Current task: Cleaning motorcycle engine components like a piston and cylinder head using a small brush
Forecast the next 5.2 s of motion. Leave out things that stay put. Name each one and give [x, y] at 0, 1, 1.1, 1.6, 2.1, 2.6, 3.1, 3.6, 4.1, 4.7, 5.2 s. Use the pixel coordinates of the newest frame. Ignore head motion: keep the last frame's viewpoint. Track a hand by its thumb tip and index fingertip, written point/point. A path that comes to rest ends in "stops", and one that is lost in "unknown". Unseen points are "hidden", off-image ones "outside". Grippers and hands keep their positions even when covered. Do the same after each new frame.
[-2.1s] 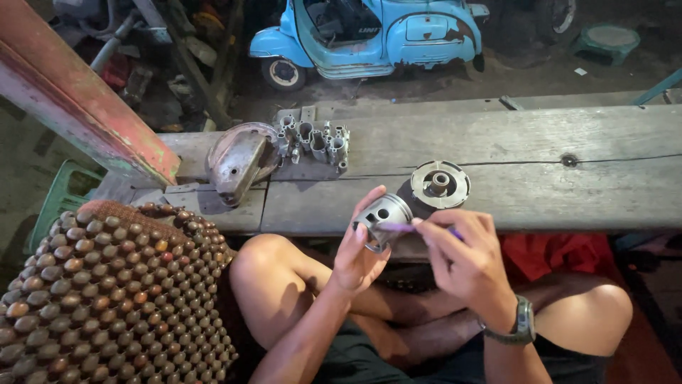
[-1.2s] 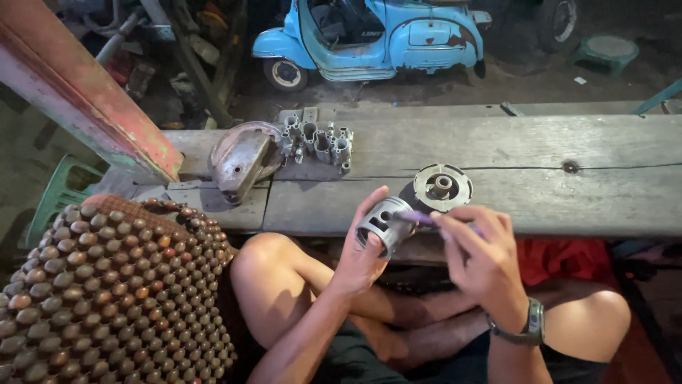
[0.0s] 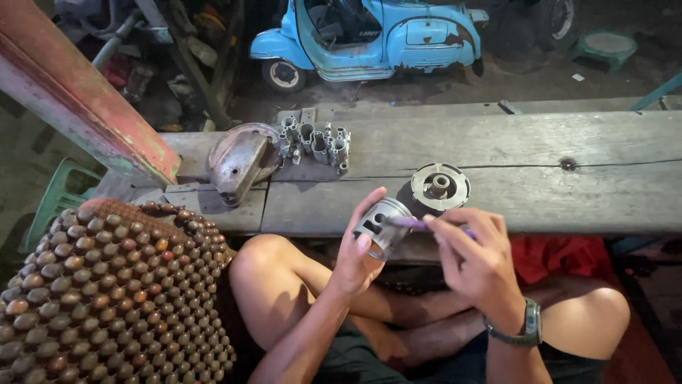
purple toothbrush: [429, 225] [432, 226] [421, 239] [453, 216] [434, 228] [420, 241] [410, 247] [423, 239] [433, 228] [409, 245] [419, 239]
left hand: [373, 238]/[382, 190] [368, 240]/[380, 192] [368, 239]/[381, 192] [358, 239]/[378, 193] [359, 241]/[375, 192] [361, 239]/[379, 191] [361, 237]/[379, 189] [356, 234]/[376, 190] [355, 229]/[377, 192] [360, 225]/[382, 191] [360, 224]/[384, 191]
right hand: [439, 238]/[428, 218] [441, 240]/[429, 220] [431, 247]/[418, 230] [459, 228]/[448, 211] [445, 242]/[432, 221] [426, 250]/[414, 234] [422, 251]/[410, 236] [431, 248]/[418, 230] [442, 242]/[430, 223] [423, 253]/[412, 237] [432, 245]/[420, 228]

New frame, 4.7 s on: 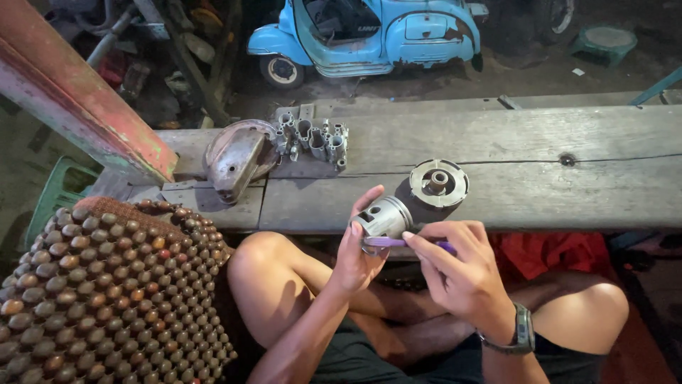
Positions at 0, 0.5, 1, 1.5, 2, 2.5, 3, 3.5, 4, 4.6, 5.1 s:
purple toothbrush: [408, 243] [418, 236] [432, 224] [450, 219] [428, 239] [396, 258] [425, 229] [415, 238] [404, 245] [428, 227] [421, 233]
left hand: [358, 223]/[380, 188] [358, 222]/[382, 188] [365, 233]/[385, 186] [355, 229]/[386, 188] [348, 223]/[380, 186] [343, 218]/[375, 189] [343, 218]/[373, 185] [350, 222]/[376, 187] [351, 225]/[375, 189] [359, 242]/[371, 189] [363, 244]/[371, 187]
right hand: [422, 251]/[411, 235] [431, 243]/[418, 226] [443, 236]/[429, 218] [455, 232]/[443, 213] [439, 251]/[425, 232] [419, 264]/[403, 249] [436, 240]/[424, 221] [423, 250]/[411, 230] [418, 254]/[405, 235] [435, 242]/[421, 223] [429, 246]/[417, 228]

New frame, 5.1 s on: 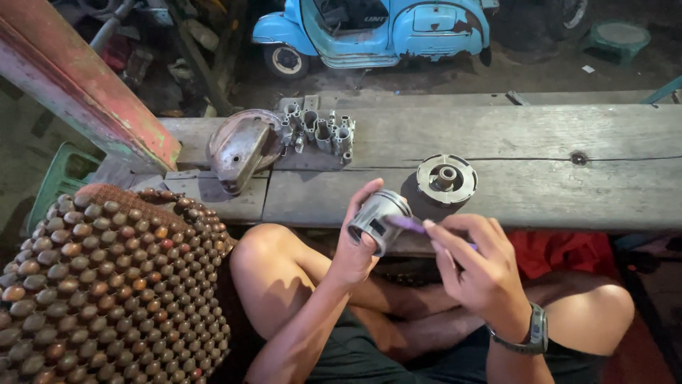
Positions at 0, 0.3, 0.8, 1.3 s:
left hand: [371, 240]/[379, 182] [374, 247]/[383, 184] [378, 251]/[387, 187] [386, 257]/[390, 190]
right hand: [437, 244]/[426, 225] [441, 244]/[430, 224] [444, 247]/[434, 229] [445, 251]/[435, 236]

